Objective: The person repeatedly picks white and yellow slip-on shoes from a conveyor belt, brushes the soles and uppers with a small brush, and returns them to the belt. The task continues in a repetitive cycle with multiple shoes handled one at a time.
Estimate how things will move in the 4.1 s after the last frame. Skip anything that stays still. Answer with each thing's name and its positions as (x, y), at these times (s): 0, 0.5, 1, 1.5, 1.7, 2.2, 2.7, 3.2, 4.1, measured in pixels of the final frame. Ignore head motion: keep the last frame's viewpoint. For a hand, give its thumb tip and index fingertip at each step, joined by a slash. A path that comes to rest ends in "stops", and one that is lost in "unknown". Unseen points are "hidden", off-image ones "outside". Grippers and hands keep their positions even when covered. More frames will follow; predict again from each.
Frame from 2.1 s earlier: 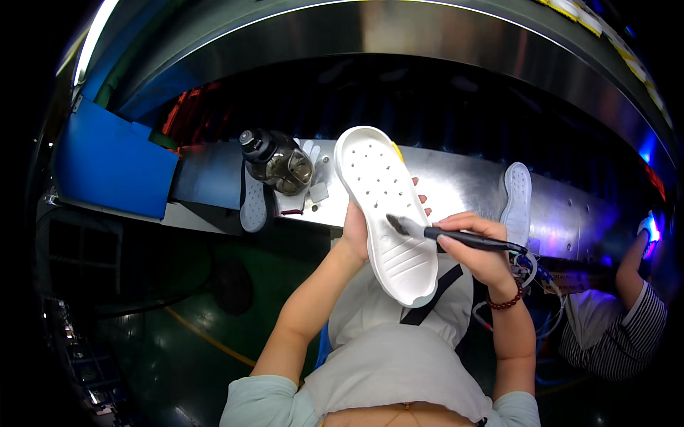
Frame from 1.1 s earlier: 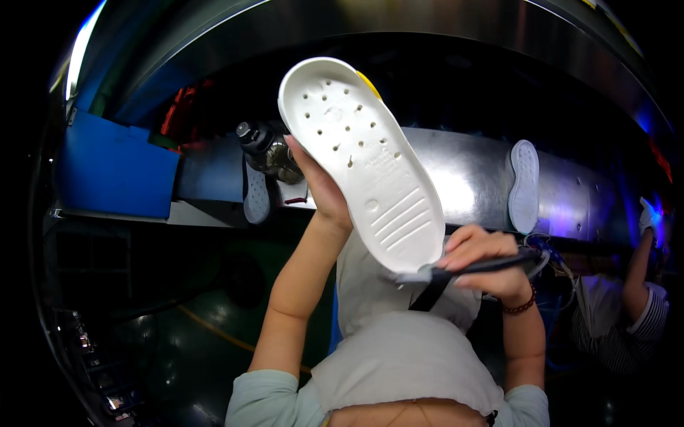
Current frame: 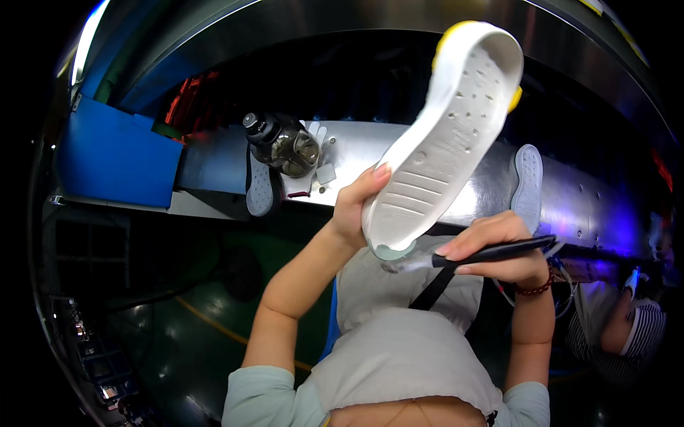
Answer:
black-handled glue brush: (470, 255) (471, 266) (486, 253) (512, 256) (513, 246) (510, 189) (516, 219) (516, 230) (488, 212)
white and yellow shoe sole: (449, 141) (458, 209) (434, 216) (412, 204) (411, 198) (438, 186) outside outside outside
white and yellow shoe sole: hidden hidden hidden hidden hidden outside outside outside (412, 201)
left hand: (379, 167)/(426, 158) (434, 193)/(441, 202) (417, 198)/(423, 210) (378, 193)/(389, 201) (376, 196)/(392, 197) (396, 185)/(426, 193) outside outside (367, 186)/(425, 186)
right hand: (457, 265)/(450, 251) (455, 279)/(449, 271) (480, 262)/(471, 254) (497, 258)/(491, 249) (497, 251)/(490, 237) (498, 183)/(497, 168) (526, 225)/(523, 212) (516, 239)/(518, 222) (489, 219)/(489, 204)

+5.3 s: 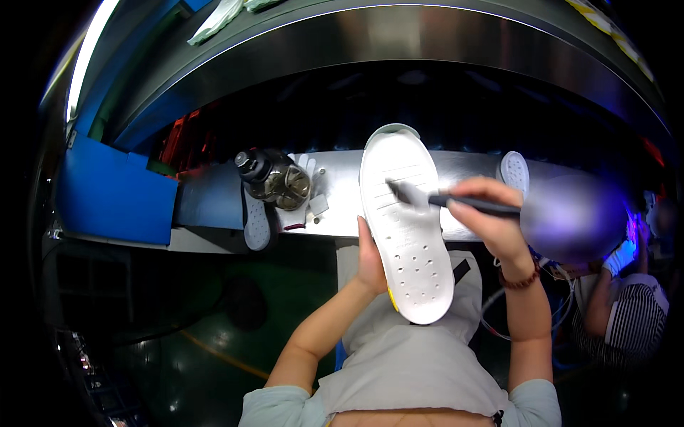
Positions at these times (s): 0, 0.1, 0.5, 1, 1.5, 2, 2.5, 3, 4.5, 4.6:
black-handled glue brush: (454, 202) (447, 208) (445, 246) (455, 232) (459, 244) (465, 261) (471, 277) (474, 271) (462, 277) (444, 265)
white and yellow shoe sole: (406, 224) (412, 222) (394, 210) (357, 178) (342, 167) (400, 150) (433, 214) (419, 233) (384, 216) (389, 213)
left hand: (360, 214)/(417, 204) (365, 211)/(419, 202) (335, 205)/(397, 183) (303, 191)/(362, 153) (284, 179)/(344, 132) (350, 198)/(394, 172) (380, 218)/(413, 214) (368, 215)/(395, 225) (328, 185)/(383, 166) (329, 183)/(384, 162)
right hand: (451, 211)/(447, 196) (436, 216)/(431, 198) (434, 257)/(426, 240) (450, 247)/(444, 231) (460, 259)/(457, 241) (452, 276)/(449, 260) (465, 290)/(454, 280) (471, 283)/(464, 276) (453, 285)/(449, 271) (439, 274)/(436, 260)

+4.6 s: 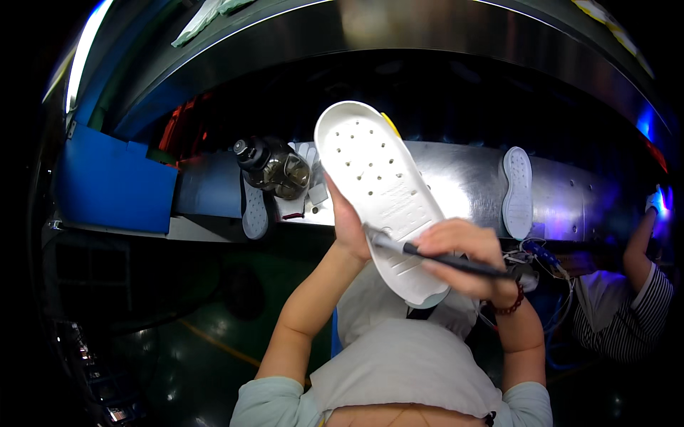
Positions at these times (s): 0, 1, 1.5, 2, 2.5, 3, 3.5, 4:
black-handled glue brush: (438, 257) (434, 271) (447, 244) (459, 276) (474, 271) (491, 240) (509, 233) (464, 225)
white and yellow shoe sole: (385, 203) (389, 147) (416, 146) (434, 208) (422, 230) (406, 218) (398, 207) (418, 201)
left hand: (324, 171)/(382, 151) (341, 191)/(390, 168) (351, 172)/(396, 156) (402, 191)/(421, 203) (402, 215)/(406, 225) (360, 208)/(376, 220) (334, 214)/(362, 219) (362, 203)/(394, 208)
right hand: (433, 266)/(429, 252) (428, 282)/(423, 264) (437, 255)/(431, 241) (451, 288)/(441, 277) (469, 276)/(460, 270) (485, 247)/(480, 239) (499, 243)/(496, 231) (457, 234)/(450, 219)

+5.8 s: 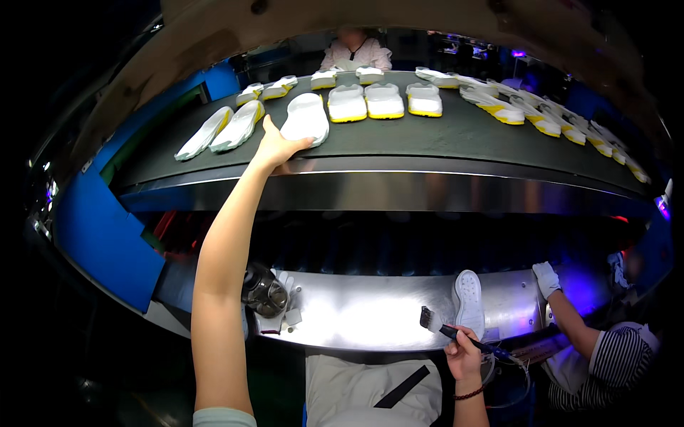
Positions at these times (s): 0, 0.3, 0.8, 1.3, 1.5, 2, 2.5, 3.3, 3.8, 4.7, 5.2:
black-handled glue brush: (455, 334) (469, 341) (468, 344) (465, 341) (464, 339) (478, 324) (439, 316) (413, 370) (425, 323) (430, 334) (412, 340)
white and yellow shoe sole: (346, 102) (346, 102) (348, 100) (411, 105) (418, 107) (403, 172) (393, 337) (364, 323) (382, 328) (343, 285) (360, 269)
white and yellow shoe sole: (384, 100) (384, 100) (388, 100) (451, 116) (458, 120) (458, 120) (458, 120) hidden hidden hidden hidden
white and yellow shoe sole: (424, 99) (424, 99) (424, 99) (490, 112) (498, 114) (498, 114) hidden hidden hidden hidden hidden
left hand: (314, 138)/(267, 116) (355, 120)/(342, 88) (390, 123)/(375, 105) (434, 140)/(440, 122) (431, 132)/(431, 113) (371, 198)/(370, 182) (355, 316)/(402, 321) (329, 308)/(369, 301) (341, 307)/(387, 299) (296, 281)/(350, 256) (328, 295)/(378, 270)
right hand: (462, 333)/(460, 327) (472, 339)/(471, 334) (471, 345)/(469, 340) (466, 341)/(465, 336) (467, 339)/(466, 334) (481, 330)/(485, 321) (439, 317)/(437, 310) (402, 372)/(401, 365) (411, 338)/(407, 329) (425, 351)/(423, 336) (407, 352)/(406, 336)

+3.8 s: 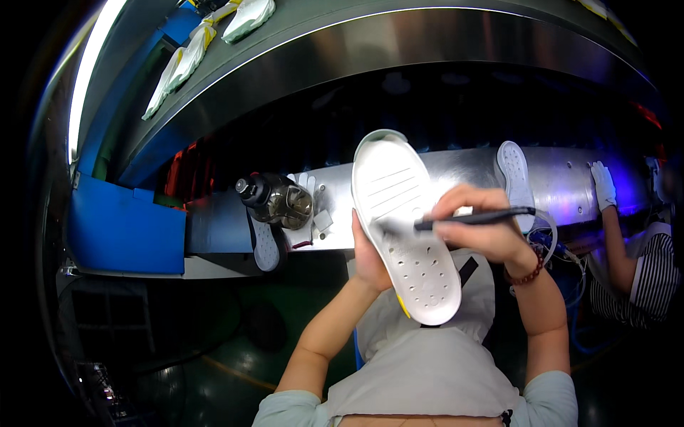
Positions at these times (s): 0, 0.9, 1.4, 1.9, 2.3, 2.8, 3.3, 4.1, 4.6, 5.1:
black-handled glue brush: (454, 221) (463, 235) (440, 247) (463, 254) (466, 234) (483, 255) (481, 232) (464, 287) (461, 236) (476, 249)
white and yellow shoe sole: (405, 227) (344, 184) (358, 158) (378, 149) (422, 197) (419, 231) (404, 221) (382, 211) (380, 201) (374, 191)
left hand: (351, 209)/(406, 189) (283, 195)/(344, 145) (320, 203)/(383, 156) (340, 195)/(388, 166) (372, 211)/(408, 210) (370, 223)/(396, 226) (309, 205)/(357, 194) (338, 194)/(386, 176) (324, 192)/(379, 164) (321, 180)/(378, 156)
right hand: (439, 243)/(432, 232) (459, 258)/(453, 240) (436, 263)/(431, 242) (454, 263)/(442, 248) (464, 261)/(453, 245) (474, 267)/(464, 258) (477, 248)/(470, 234) (451, 284)/(444, 275) (459, 250)/(453, 233) (478, 256)/(471, 241)

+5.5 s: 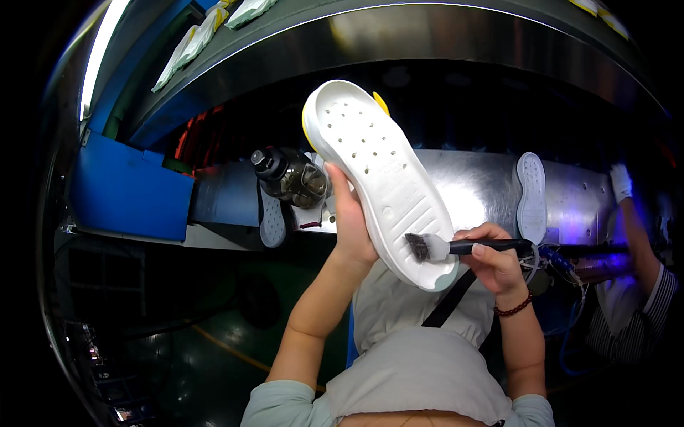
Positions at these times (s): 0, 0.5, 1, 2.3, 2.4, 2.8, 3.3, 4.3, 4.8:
black-handled glue brush: (468, 247) (464, 252) (453, 262) (479, 281) (486, 264) (495, 249) (487, 238) (522, 225) (525, 238)
white and yellow shoe sole: (382, 186) (396, 179) (393, 156) (448, 230) (447, 228) (433, 222) (431, 212) outside outside
left hand: (327, 171)/(389, 151) (356, 224)/(396, 182) (337, 190)/(395, 163) (433, 208)/(441, 223) (428, 208)/(438, 223) (402, 206)/(413, 217) (390, 200)/(419, 208) outside outside
right hand: (477, 254)/(473, 242) (472, 257)/(469, 244) (450, 278)/(449, 263) (472, 285)/(461, 281) (478, 277)/(469, 273) (494, 255)/(485, 250) (480, 253)/(471, 236) (526, 229)/(527, 220) (526, 238)/(526, 231)

